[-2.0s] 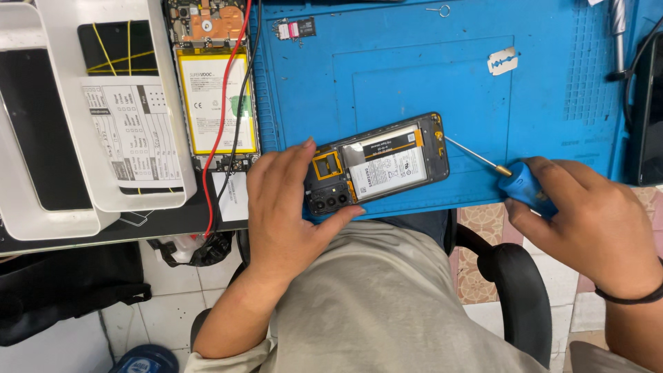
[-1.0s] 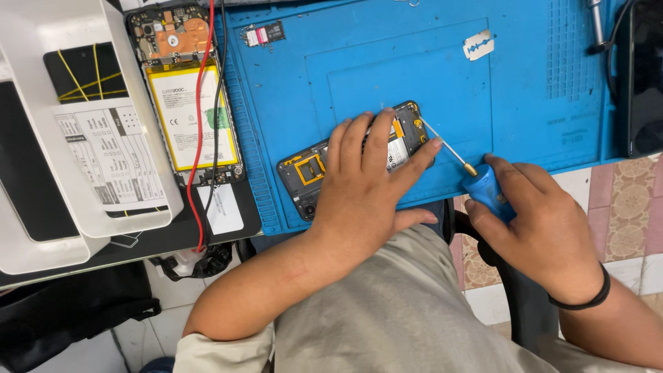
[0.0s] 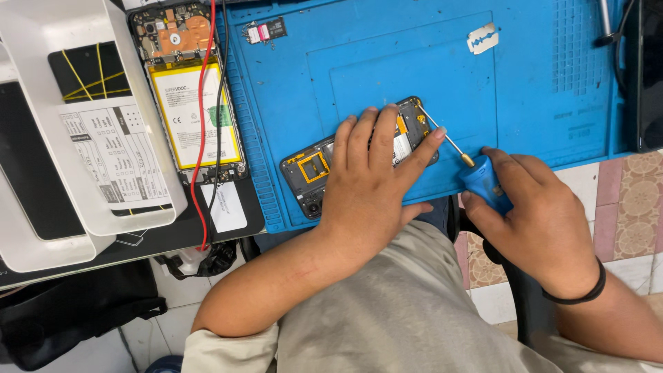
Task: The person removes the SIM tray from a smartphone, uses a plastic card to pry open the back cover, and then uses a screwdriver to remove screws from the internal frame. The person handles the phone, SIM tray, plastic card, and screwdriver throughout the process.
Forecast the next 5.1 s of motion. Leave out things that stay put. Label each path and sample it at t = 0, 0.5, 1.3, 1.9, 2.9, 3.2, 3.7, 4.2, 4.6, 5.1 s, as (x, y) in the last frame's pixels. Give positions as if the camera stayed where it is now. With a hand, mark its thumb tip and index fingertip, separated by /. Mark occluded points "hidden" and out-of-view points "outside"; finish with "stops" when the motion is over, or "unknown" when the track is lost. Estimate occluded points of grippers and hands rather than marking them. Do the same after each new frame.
blue electric screwdriver: (488, 185) (492, 186) (490, 186) (487, 186) (495, 219) (480, 219) (482, 227) (473, 241) (470, 240) (467, 236)
left hand: (430, 211)/(444, 129) (432, 206)/(445, 128) (431, 201)/(448, 125) (433, 200)/(449, 124) (419, 236)/(450, 160) (418, 231)/(450, 158) (418, 232)/(454, 162) (417, 236)/(445, 171) (413, 238)/(446, 170) (417, 236)/(448, 163)
right hand: (467, 197)/(485, 150) (473, 197)/(491, 151) (473, 197)/(491, 154) (471, 197)/(489, 154) (476, 232)/(493, 196) (464, 232)/(483, 206) (468, 239)/(483, 211) (469, 264)/(463, 217) (464, 261)/(460, 222) (458, 254)/(457, 217)

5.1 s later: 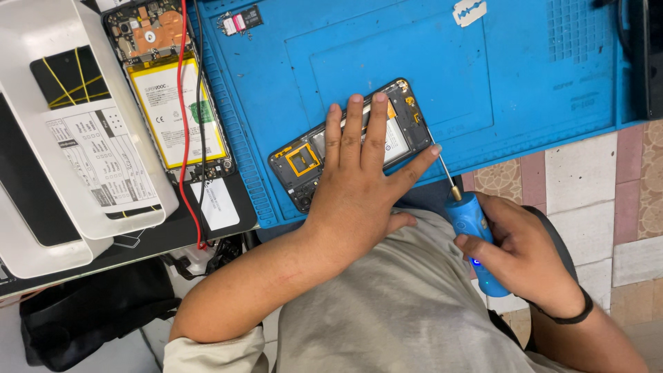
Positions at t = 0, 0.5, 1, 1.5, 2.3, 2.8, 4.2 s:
blue electric screwdriver: (469, 222) (466, 218) (465, 221) (465, 226) (456, 211) (455, 206) (565, 163)
left hand: (414, 225)/(441, 147) (415, 224)/(441, 149) (417, 223)/(439, 151) (413, 221)/(439, 149) (413, 217)/(436, 149) (414, 216)/(438, 148) (343, 219)/(312, 128)
right hand: (460, 241)/(458, 203) (458, 236)/(455, 198) (458, 241)/(455, 204) (460, 246)/(454, 206) (447, 230)/(444, 197) (448, 224)/(445, 200) (557, 181)/(541, 140)

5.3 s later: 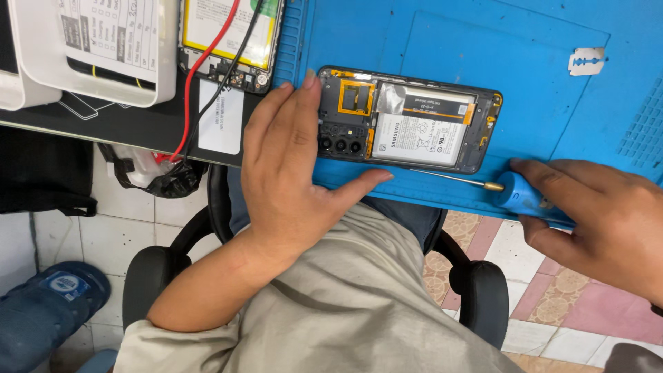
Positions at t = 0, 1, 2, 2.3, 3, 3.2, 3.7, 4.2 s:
opened black smartphone with white Samsung battery: (406, 119) (402, 119) (402, 119) (401, 120) (401, 118) (400, 117) (384, 120) (372, 123)
blue electric screwdriver: (528, 199) (531, 196) (529, 196) (519, 194) (499, 193) (486, 188) (461, 180) (440, 191)
left hand: (384, 171)/(311, 82) (385, 168)/(315, 83) (387, 168)/(314, 81) (386, 166)/(316, 82) (377, 173)/(315, 86) (377, 177)/(312, 86) (363, 177)/(235, 73) (354, 185)/(225, 72)
right hand: (532, 214)/(518, 163) (518, 213)/(519, 164) (516, 212)/(521, 163) (509, 210)/(512, 162) (492, 211)/(496, 161) (485, 207)/(487, 159) (462, 203)/(458, 149) (434, 215)/(444, 164)

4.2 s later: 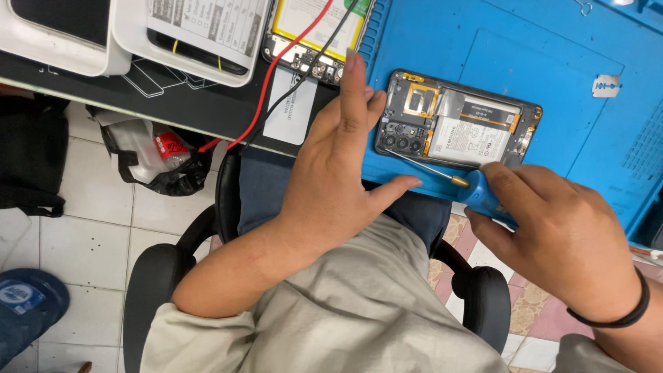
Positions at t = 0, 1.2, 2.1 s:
opened black smartphone with white Samsung battery: (457, 123) (468, 115) (468, 115)
blue electric screwdriver: (485, 194) (413, 266) (381, 258)
left hand: (418, 181)/(351, 58) (408, 195)/(368, 47) (416, 204)/(351, 55)
right hand: (476, 215)/(492, 169) (404, 272)/(403, 265) (382, 254)/(370, 251)

